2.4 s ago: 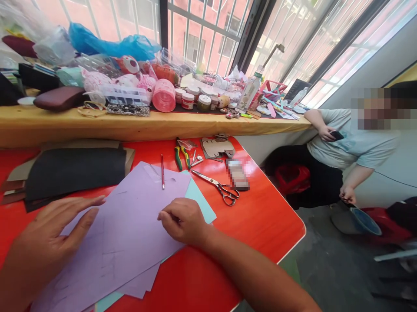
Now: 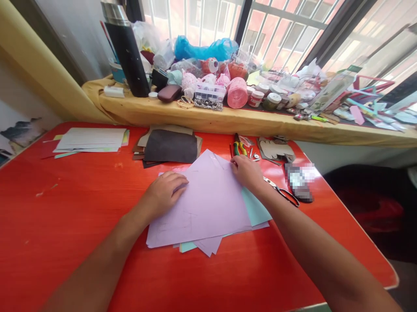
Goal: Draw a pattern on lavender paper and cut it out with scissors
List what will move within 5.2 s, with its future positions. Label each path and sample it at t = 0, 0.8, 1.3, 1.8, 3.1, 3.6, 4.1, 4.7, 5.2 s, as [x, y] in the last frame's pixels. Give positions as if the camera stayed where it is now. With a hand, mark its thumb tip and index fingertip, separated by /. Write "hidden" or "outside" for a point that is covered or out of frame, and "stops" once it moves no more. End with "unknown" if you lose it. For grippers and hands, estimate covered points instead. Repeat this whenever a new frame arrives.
lavender paper sheet with pencil sketch: [197, 208] [198, 206] [201, 206] [202, 205] [197, 162] [207, 168] [221, 164] [211, 163] [199, 163]
black-handled metal scissors: [279, 190] [279, 190] [275, 187] [276, 195] [229, 189] [230, 197] [244, 194] [235, 201] [241, 192]
left hand: [183, 186]/[188, 185] [185, 186]/[188, 186] [176, 177]/[183, 176] [175, 180]/[179, 171] [161, 162]/[156, 163] [172, 169]/[165, 167] [183, 174]/[185, 170] [175, 176]/[176, 173] [165, 173]/[168, 170]

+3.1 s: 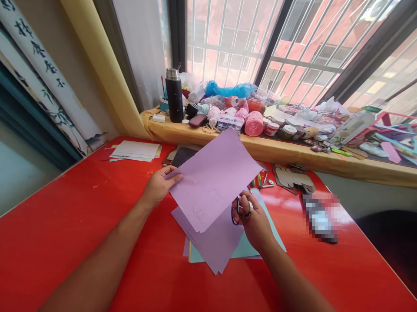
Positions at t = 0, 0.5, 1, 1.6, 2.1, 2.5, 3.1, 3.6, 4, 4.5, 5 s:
lavender paper sheet with pencil sketch: [214, 178] [222, 185] [233, 182] [226, 180] [217, 179] [216, 180] [195, 164] [198, 171] [199, 170] [204, 179] [215, 186]
black-handled metal scissors: [240, 206] [240, 215] [254, 214] [245, 220] [251, 212] [253, 212] [216, 211] [212, 218] [215, 223] stops
left hand: [186, 174]/[180, 175] [193, 181]/[187, 179] [202, 186]/[203, 184] [195, 187]/[195, 186] [188, 183]/[189, 182] [187, 184]/[189, 182] [170, 175]/[171, 171] [174, 179]/[174, 176] [171, 180]/[171, 178] [178, 183]/[178, 181] [187, 189]/[187, 187]
right hand: [241, 193]/[237, 198] [235, 200]/[234, 205] [250, 198]/[246, 201] [238, 205]/[237, 216] [248, 199]/[247, 211] [250, 198]/[248, 210] [221, 233]/[209, 220] [219, 241]/[213, 238] [242, 192]/[242, 188] [244, 188]/[247, 182] [240, 207]/[238, 214]

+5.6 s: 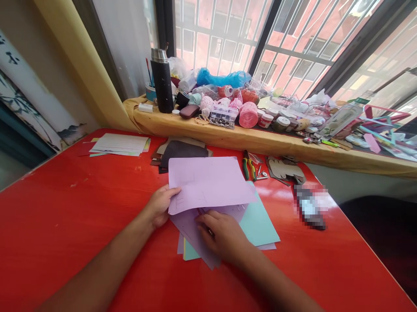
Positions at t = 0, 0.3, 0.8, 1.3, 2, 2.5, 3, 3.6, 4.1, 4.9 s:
lavender paper sheet with pencil sketch: [208, 184] [208, 184] [206, 186] [209, 192] [204, 199] [203, 199] [202, 202] [201, 203] [201, 202] [197, 213]
black-handled metal scissors: [205, 217] [228, 213] [244, 217] stops
red pencil: hidden hidden [258, 208] [241, 215] [209, 190] [212, 190] [212, 194] [210, 196] [209, 195] [209, 191]
left hand: [182, 188]/[186, 184] [182, 188]/[186, 183] [180, 185]/[179, 180] [185, 195]/[181, 196] [173, 190]/[162, 196] [174, 188]/[170, 192] [169, 191]/[164, 193] [169, 191]/[163, 192] [169, 191]/[165, 193] [172, 184]/[169, 187]
right hand: [202, 227]/[195, 226] [226, 214]/[218, 214] [256, 206]/[250, 206] [259, 199]/[243, 207] [208, 182]/[202, 191] [209, 180]/[202, 189] [203, 186]/[199, 197] [198, 190]/[195, 200] [199, 189]/[196, 199] [198, 184]/[196, 195]

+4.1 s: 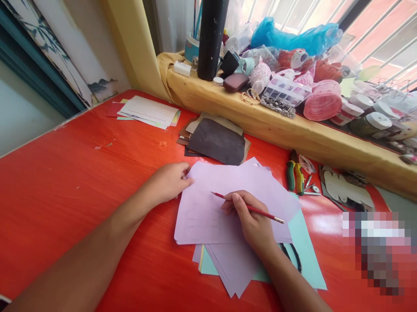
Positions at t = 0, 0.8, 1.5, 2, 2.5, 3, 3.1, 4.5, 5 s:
lavender paper sheet with pencil sketch: [227, 205] [221, 217] [221, 211] stops
left hand: [192, 179]/[187, 180] [197, 173]/[193, 175] stops

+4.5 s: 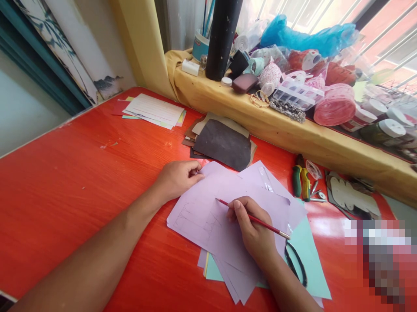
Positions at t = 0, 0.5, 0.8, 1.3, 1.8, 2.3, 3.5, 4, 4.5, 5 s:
lavender paper sheet with pencil sketch: [227, 218] [227, 217] [227, 217] [227, 217] [227, 217] [226, 217] [227, 217] [227, 216] [228, 216] [230, 206]
red pencil: [252, 218] [251, 216] [251, 216] [255, 217] [254, 217] [253, 217] [254, 217] [257, 216] [260, 206] [267, 216]
right hand: [235, 200]/[230, 213] [235, 199]/[229, 211] [234, 199]/[228, 212] [237, 198]/[232, 211] [237, 199]/[231, 212] [235, 199]/[230, 212] [236, 200]/[230, 213] [240, 197]/[234, 209] [244, 189]/[239, 201] [254, 195]/[243, 207]

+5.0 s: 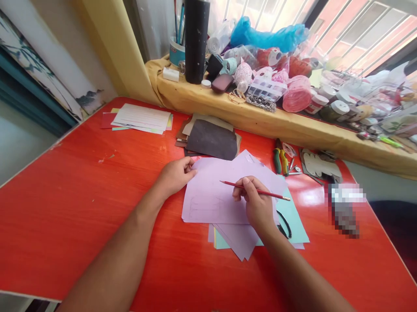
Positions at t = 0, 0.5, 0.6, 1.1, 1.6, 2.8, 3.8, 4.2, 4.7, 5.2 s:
red pencil: [255, 191] [256, 193] [254, 196] [229, 203] stops
left hand: [197, 171]/[192, 170] [192, 180]/[187, 180] stops
right hand: [243, 178]/[236, 188] [244, 178]/[239, 188] [242, 181]/[236, 192] [215, 189]/[211, 201] stops

